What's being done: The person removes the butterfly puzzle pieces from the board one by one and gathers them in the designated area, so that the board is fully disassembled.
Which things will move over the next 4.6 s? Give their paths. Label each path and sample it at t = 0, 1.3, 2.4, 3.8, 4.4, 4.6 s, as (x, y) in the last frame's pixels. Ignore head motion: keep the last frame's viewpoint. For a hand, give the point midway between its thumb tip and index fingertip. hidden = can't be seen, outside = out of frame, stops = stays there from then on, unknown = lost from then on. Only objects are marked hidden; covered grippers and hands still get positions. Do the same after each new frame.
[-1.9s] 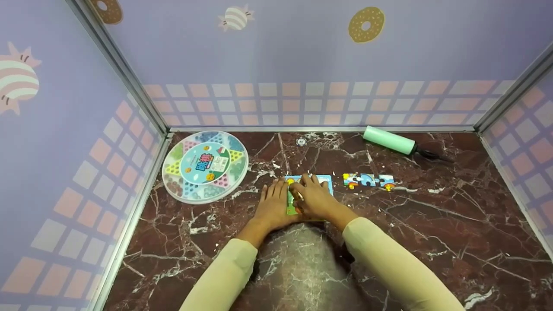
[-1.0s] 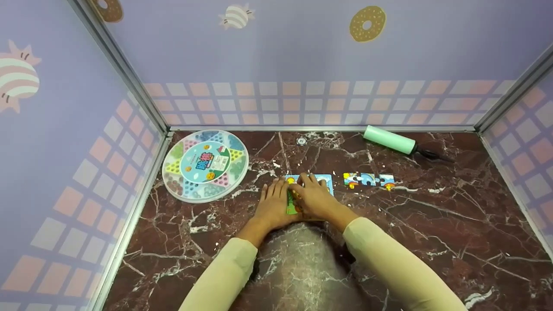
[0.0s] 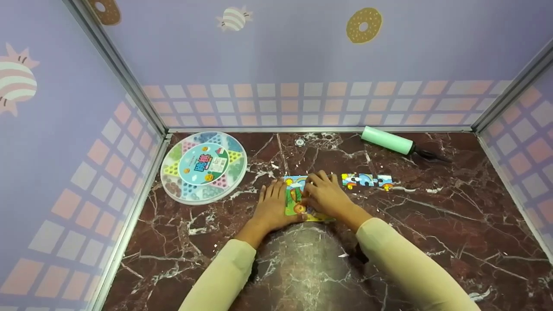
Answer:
green and yellow wing puzzle piece: (296, 195) (343, 194) (351, 199) stops
right hand: (301, 196) (339, 193) (346, 198) (340, 195) (318, 190) (311, 190)

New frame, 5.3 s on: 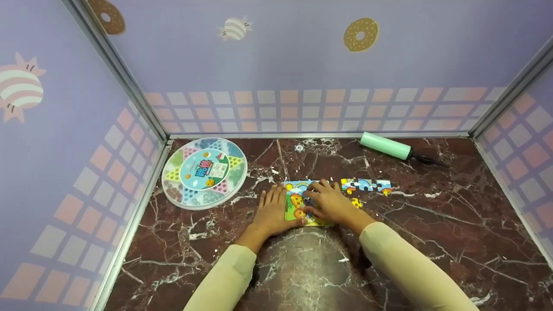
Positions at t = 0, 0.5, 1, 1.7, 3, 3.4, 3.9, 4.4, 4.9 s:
purple butterfly face puzzle piece: (308, 202) (307, 202) (307, 202) (307, 202) (309, 203) (309, 204) (317, 203) (331, 203) (344, 201)
right hand: (298, 198) (297, 199) (296, 200) (296, 199) (298, 202) (298, 200) (310, 202) (325, 202) (338, 202)

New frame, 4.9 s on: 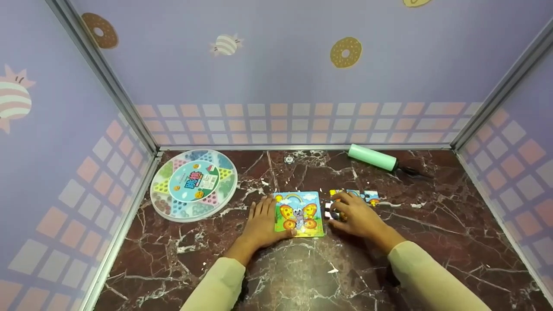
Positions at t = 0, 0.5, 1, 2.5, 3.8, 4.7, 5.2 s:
purple butterfly face puzzle piece: (333, 212) (344, 210) (356, 212) hidden (358, 213) stops
right hand: (327, 213) (338, 212) (348, 211) (327, 205) (298, 210) stops

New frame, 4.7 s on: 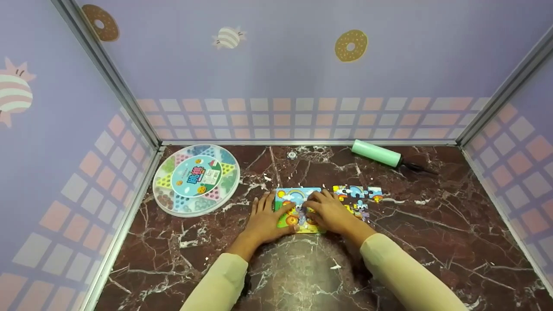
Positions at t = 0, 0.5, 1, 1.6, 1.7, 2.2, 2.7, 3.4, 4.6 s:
yellow wing puzzle piece: (312, 209) (312, 209) (313, 208) (323, 207) (327, 207) (346, 207) (362, 206) (379, 208) (379, 209)
right hand: (301, 207) (301, 207) (303, 206) (315, 204) (319, 203) (335, 203) (351, 202) (368, 205) (368, 206)

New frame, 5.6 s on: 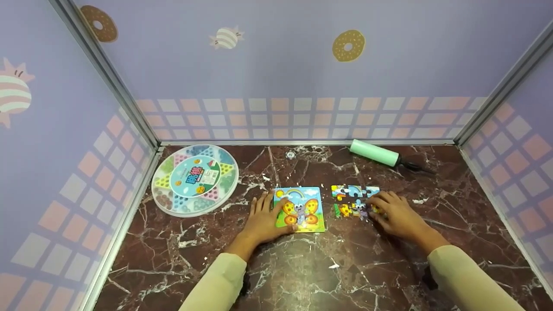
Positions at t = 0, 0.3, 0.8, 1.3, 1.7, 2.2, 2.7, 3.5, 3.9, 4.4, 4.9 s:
right hand: (363, 205) (352, 202) (322, 201) (298, 209) (286, 213) stops

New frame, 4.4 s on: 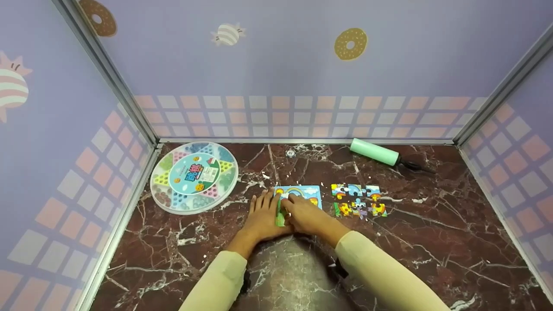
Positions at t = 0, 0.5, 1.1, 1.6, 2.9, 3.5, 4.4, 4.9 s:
green and orange corner puzzle piece: (283, 219) (283, 219) (283, 220) (283, 219) (283, 218) (290, 215) (324, 216) (338, 223)
right hand: (281, 212) (282, 210) (280, 213) (280, 212) (278, 214) (284, 209) (317, 211) (331, 217)

